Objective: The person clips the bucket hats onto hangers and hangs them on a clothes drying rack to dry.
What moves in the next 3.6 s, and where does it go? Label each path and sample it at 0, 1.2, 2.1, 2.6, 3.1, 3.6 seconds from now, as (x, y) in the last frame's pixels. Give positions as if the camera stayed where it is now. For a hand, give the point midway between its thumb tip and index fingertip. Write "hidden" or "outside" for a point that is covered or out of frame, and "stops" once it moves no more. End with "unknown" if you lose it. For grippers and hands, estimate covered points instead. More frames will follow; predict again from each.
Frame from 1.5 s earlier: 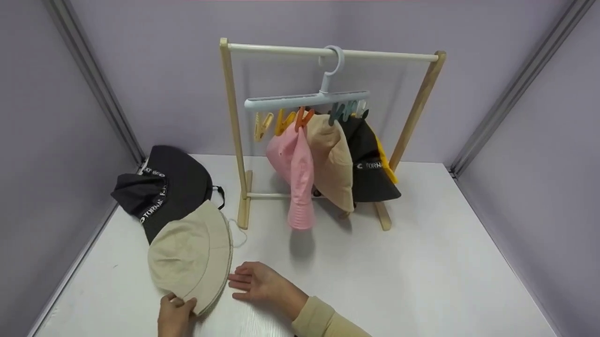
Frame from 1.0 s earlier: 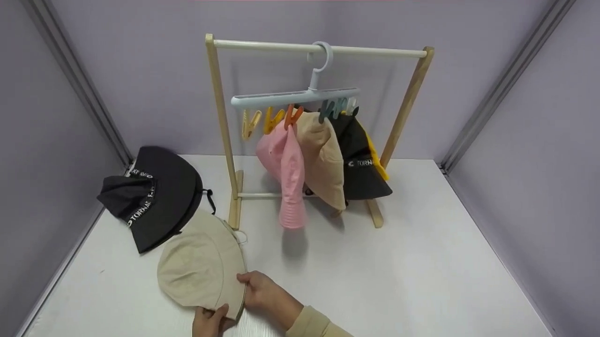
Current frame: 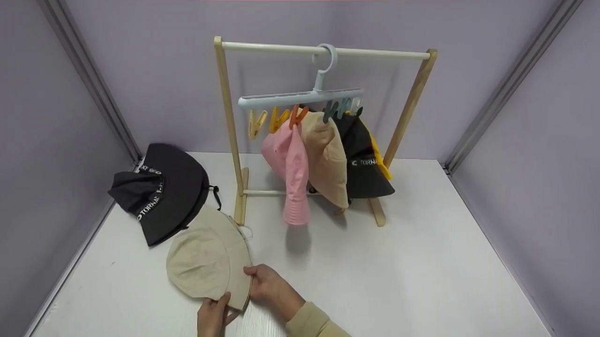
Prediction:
cream bucket hat: (211, 259) (217, 260) (240, 197) (249, 184) (261, 184) hidden
left hand: (224, 291) (189, 263) (242, 201) (251, 193) (257, 176) unknown
right hand: (238, 266) (247, 268) (244, 209) (250, 198) (271, 137) unknown

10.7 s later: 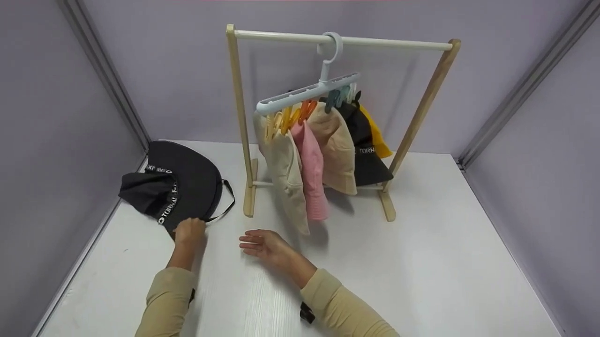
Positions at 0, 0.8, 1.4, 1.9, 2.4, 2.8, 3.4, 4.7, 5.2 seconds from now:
black bucket hat with white lettering and chin strap: (176, 185) (210, 206) (218, 216) (223, 223) (227, 229) (228, 230) (230, 233) (263, 223) (266, 226)
left hand: (196, 231) (242, 245) (237, 251) (194, 258) (209, 253) (209, 252) (199, 253) (258, 191) (255, 188)
right hand: (246, 233) (247, 233) (253, 242) (258, 245) (266, 254) (268, 255) (276, 256) (272, 210) (271, 214)

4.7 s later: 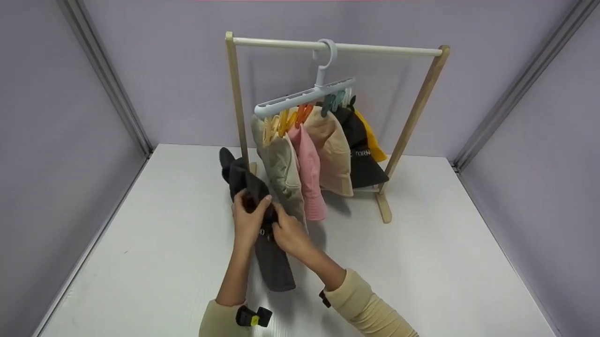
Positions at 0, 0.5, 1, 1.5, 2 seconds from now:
black bucket hat with white lettering and chin strap: (261, 220) (263, 224) (281, 219) (280, 219) hidden
left hand: (256, 193) (253, 190) (271, 191) (276, 185) unknown
right hand: (269, 211) (269, 215) (278, 188) (277, 180) unknown

